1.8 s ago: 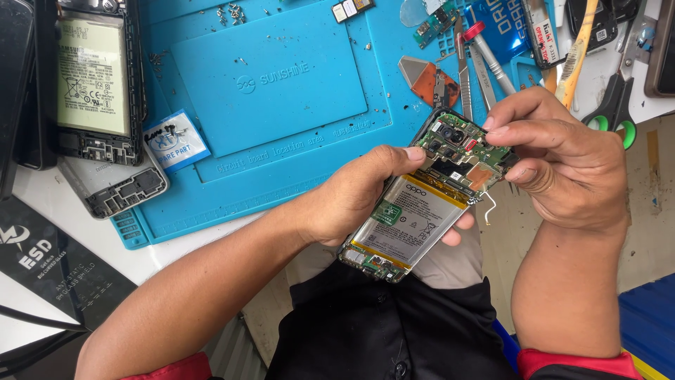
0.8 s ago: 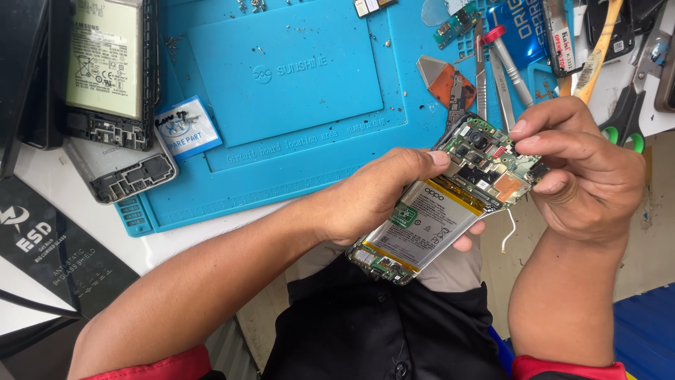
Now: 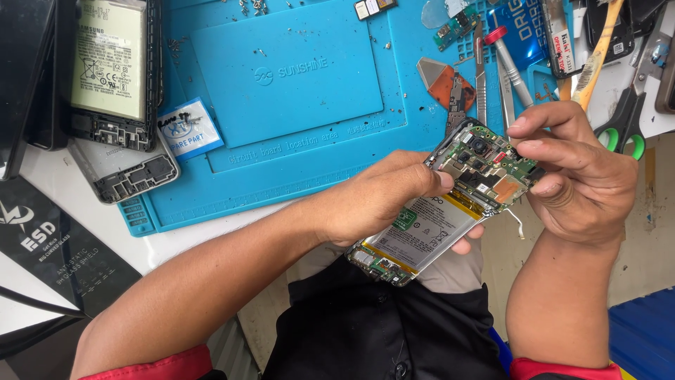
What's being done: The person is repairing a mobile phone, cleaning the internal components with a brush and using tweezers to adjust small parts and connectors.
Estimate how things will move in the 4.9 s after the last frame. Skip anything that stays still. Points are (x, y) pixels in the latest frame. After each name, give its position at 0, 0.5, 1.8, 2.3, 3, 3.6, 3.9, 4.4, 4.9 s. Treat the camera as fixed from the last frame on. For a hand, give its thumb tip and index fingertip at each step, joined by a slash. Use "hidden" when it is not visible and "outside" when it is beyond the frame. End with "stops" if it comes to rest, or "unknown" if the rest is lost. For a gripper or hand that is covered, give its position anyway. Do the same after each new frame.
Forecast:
left hand: (448, 183)/(482, 202) (451, 182)/(482, 197) (441, 185)/(481, 195) (432, 189)/(478, 205) (450, 179)/(480, 207) (460, 160)/(486, 207) (456, 159)/(485, 204) (450, 185)/(486, 200) (442, 194)/(477, 208)
right hand: (541, 186)/(528, 146) (541, 187)/(528, 150) (524, 182)/(519, 145) (526, 188)/(525, 154) (520, 193)/(521, 160) (518, 189)/(524, 154) (520, 192)/(523, 158) (524, 197)/(526, 165) (524, 202)/(522, 171)

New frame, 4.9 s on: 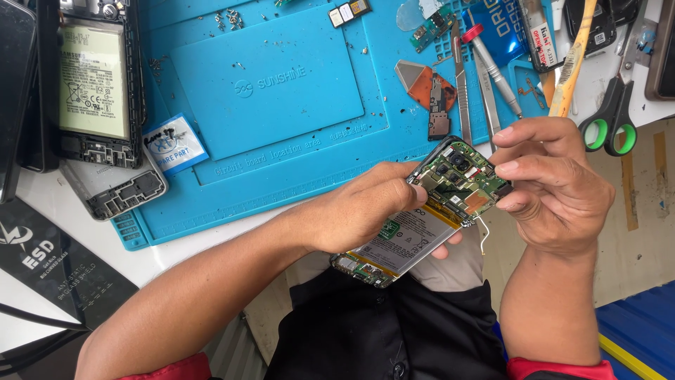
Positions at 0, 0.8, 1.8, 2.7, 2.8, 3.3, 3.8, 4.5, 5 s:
left hand: (421, 195)/(459, 207) (434, 179)/(456, 230) (422, 166)/(442, 228) (423, 170)/(434, 233) (423, 169)/(448, 229) (424, 168)/(455, 224) (439, 190)/(450, 230) (438, 193)/(450, 223) (434, 179)/(455, 210)
right hand: (507, 200)/(504, 168) (496, 196)/(499, 171) (499, 203)/(498, 171) (487, 203)/(492, 162) (482, 202)/(493, 160) (478, 192)/(482, 161) (496, 201)/(485, 165) (500, 192)/(487, 164) (499, 192)/(481, 148)

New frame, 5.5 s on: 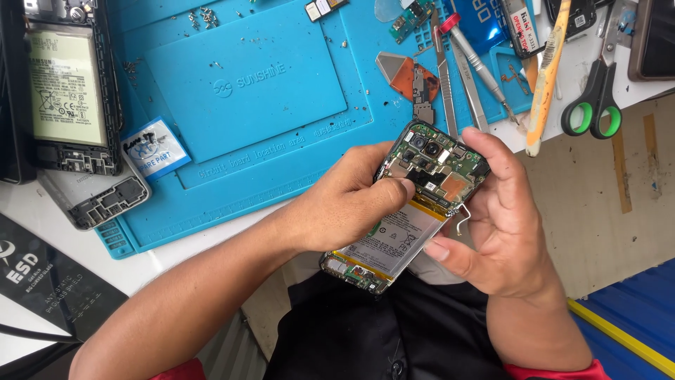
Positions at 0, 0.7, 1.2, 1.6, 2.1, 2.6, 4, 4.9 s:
opened Oppo smartphone: (405, 207) (401, 208) (402, 210) (402, 210) (404, 207) (399, 187) (417, 200) (401, 191)
yellow toothbrush: (551, 62) (551, 62) (551, 62) (551, 62) (551, 62) (551, 62) (551, 62) (562, 39)
left hand: (408, 184)/(412, 190) (402, 188)/(400, 192) (404, 189)/(406, 193) (410, 192)/(410, 192) (403, 183)/(416, 181) (394, 152)/(410, 150) (432, 185)/(443, 171) (423, 177)/(440, 164)
right hand: (434, 245)/(465, 133) (425, 242)/(461, 139) (425, 244)/(463, 139) (424, 245)/(464, 140) (422, 234)/(474, 126) (397, 237)/(445, 139) (406, 250)/(440, 171) (544, 80)/(554, 79)

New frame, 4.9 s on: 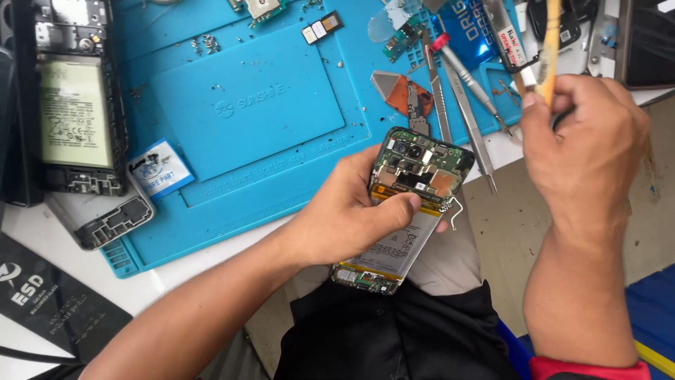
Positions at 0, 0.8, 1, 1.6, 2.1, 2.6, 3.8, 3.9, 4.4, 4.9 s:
yellow toothbrush: (550, 61) (482, 206) (466, 203) (491, 191) (460, 193) (646, 120) (512, 90) stops
left hand: (423, 197)/(438, 184) (421, 198)/(434, 175) (418, 200)/(436, 179) (410, 191)/(425, 163) (403, 199)/(433, 174) (415, 189)/(430, 163) (404, 197)/(425, 165) (396, 188)/(410, 170) (393, 179)/(401, 171) (390, 183)/(401, 170)
right hand: (535, 96)/(545, 95) (526, 217)/(518, 201) (513, 207)/(503, 194) (548, 189)/(532, 180) (503, 194)/(492, 182) (603, 178)/(601, 159) (465, 220)/(465, 182) (422, 261)/(432, 207) (405, 266)/(418, 203) (407, 271)/(427, 203)

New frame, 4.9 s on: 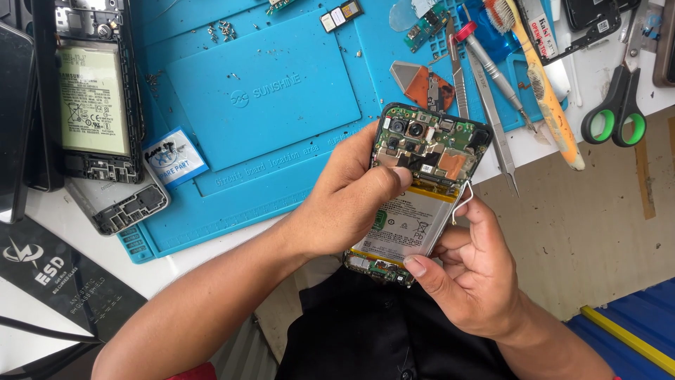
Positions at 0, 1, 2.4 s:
left hand: (403, 173)/(415, 161) (415, 186)/(435, 166) (419, 184)/(418, 169)

